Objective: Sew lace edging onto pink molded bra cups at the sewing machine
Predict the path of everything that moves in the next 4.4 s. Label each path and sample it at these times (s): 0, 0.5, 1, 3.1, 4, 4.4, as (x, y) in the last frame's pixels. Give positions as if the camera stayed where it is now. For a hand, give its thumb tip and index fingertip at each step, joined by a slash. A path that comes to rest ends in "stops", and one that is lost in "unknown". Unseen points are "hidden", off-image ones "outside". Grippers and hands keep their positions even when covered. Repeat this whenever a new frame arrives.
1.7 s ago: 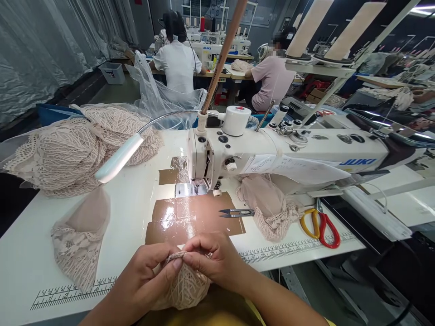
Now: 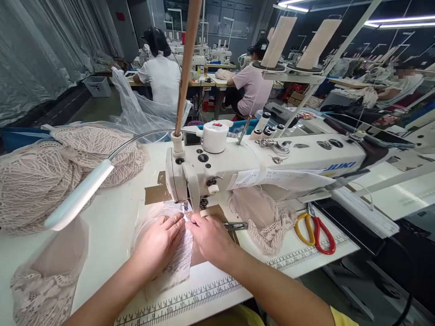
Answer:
pink lace bra cup: (163, 244) (159, 225) (159, 223) (58, 263) (47, 275) (47, 275)
pink lace bra cup: (49, 273) (49, 273) (49, 273) (318, 254) (184, 304) (179, 291)
left hand: (181, 230)/(187, 225) (177, 218)/(179, 223) (176, 216)/(180, 216) (106, 285)/(94, 253) outside/(145, 263) outside
right hand: (198, 230)/(190, 231) (197, 224)/(185, 215) (198, 223)/(186, 214) outside (174, 319)/(170, 318) (185, 284)/(206, 269)

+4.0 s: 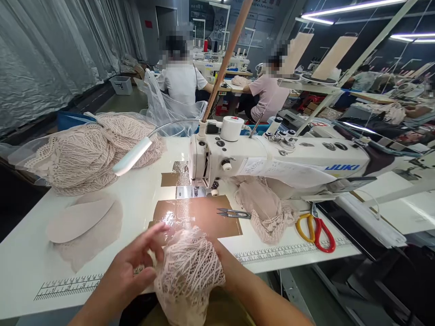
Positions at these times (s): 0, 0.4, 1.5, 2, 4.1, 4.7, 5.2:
pink lace bra cup: (189, 272) (185, 263) (191, 237) (179, 273) (167, 208) (171, 207) (167, 200)
left hand: (159, 265)/(164, 225) (166, 272)/(162, 273) (143, 258)/(141, 258) (176, 268)/(168, 272) (194, 211)/(196, 224) (193, 201)/(197, 204) (189, 197)/(189, 203)
right hand: (189, 260)/(184, 263) (196, 242)/(213, 238) (206, 229)/(210, 230) (183, 251)/(186, 256) (207, 212)/(199, 216) (205, 207)/(196, 200) (208, 211)/(197, 201)

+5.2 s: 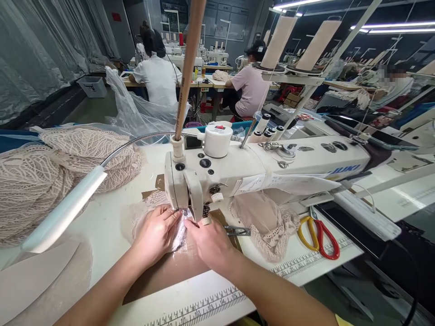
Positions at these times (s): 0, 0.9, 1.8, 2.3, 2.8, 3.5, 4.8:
pink lace bra cup: (153, 223) (166, 276) (168, 272) (174, 272) (175, 268) (157, 255) (158, 247)
left hand: (177, 222)/(178, 228) (158, 254)/(169, 246) (169, 249)/(172, 227) (180, 243)/(187, 233) (180, 235)/(188, 221) (179, 249)/(182, 245) (178, 257)/(192, 252)
right hand: (201, 235)/(187, 223) (200, 233)/(187, 232) (189, 246)/(184, 246) (198, 232)/(189, 235) (200, 231)/(190, 227) (204, 229)/(197, 231) (213, 268)/(198, 262)

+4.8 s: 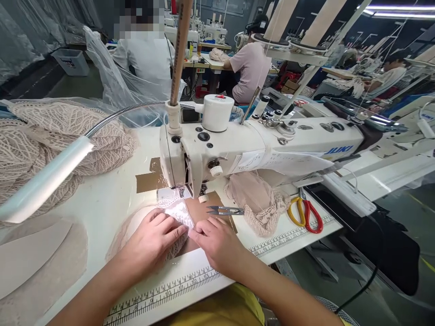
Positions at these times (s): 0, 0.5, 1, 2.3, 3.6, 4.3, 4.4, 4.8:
pink lace bra cup: (155, 226) (154, 228) (153, 230) (153, 227) (142, 196) (149, 214) (157, 231) (156, 233)
left hand: (175, 234)/(188, 230) (174, 235)/(188, 231) (170, 233)/(187, 220) (164, 222)/(182, 208) (170, 203)/(182, 202) (164, 206)/(164, 206) (166, 209)/(166, 210) (173, 215)/(181, 209)
right hand: (209, 243)/(195, 238) (210, 239)/(193, 236) (206, 235)/(193, 232) (203, 231)/(194, 231) (199, 210)/(181, 198) (198, 206)/(187, 204) stops

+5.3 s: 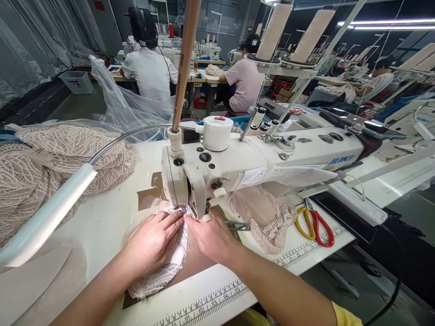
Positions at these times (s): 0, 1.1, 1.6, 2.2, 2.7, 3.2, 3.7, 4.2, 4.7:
pink lace bra cup: (159, 250) (156, 226) (155, 224) (154, 219) (148, 216) (147, 215) stops
left hand: (173, 234)/(184, 221) (176, 227)/(182, 225) (178, 233)/(184, 224) (177, 232)/(184, 224) (180, 229)/(179, 227) (175, 228)/(180, 233) (162, 235)/(178, 230) (175, 237)/(175, 240) (178, 239)/(186, 231)
right hand: (198, 226)/(186, 220) (199, 227)/(188, 223) (199, 223)/(189, 219) (198, 229)/(187, 223) (199, 226)/(186, 218) (195, 223)/(184, 218) (189, 221)/(192, 229) (187, 235)/(191, 240) (198, 233)/(187, 230)

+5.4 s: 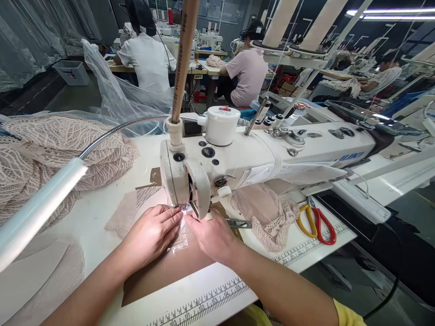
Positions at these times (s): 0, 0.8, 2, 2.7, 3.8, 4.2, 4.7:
pink lace bra cup: (38, 276) (38, 276) outside (166, 264) (170, 261) (165, 256) (163, 253)
pink lace bra cup: (143, 208) (140, 204) (126, 201) stops
left hand: (179, 226)/(185, 222) (174, 216)/(172, 222) outside (164, 219)/(165, 210) (179, 229)/(182, 215) (176, 226)/(175, 225) (179, 229)/(184, 220)
right hand: (199, 225)/(184, 215) (201, 225)/(186, 218) (195, 227)/(183, 229) (187, 245)/(191, 248) (192, 224)/(188, 222) (196, 221)/(193, 225) (200, 221)/(199, 229)

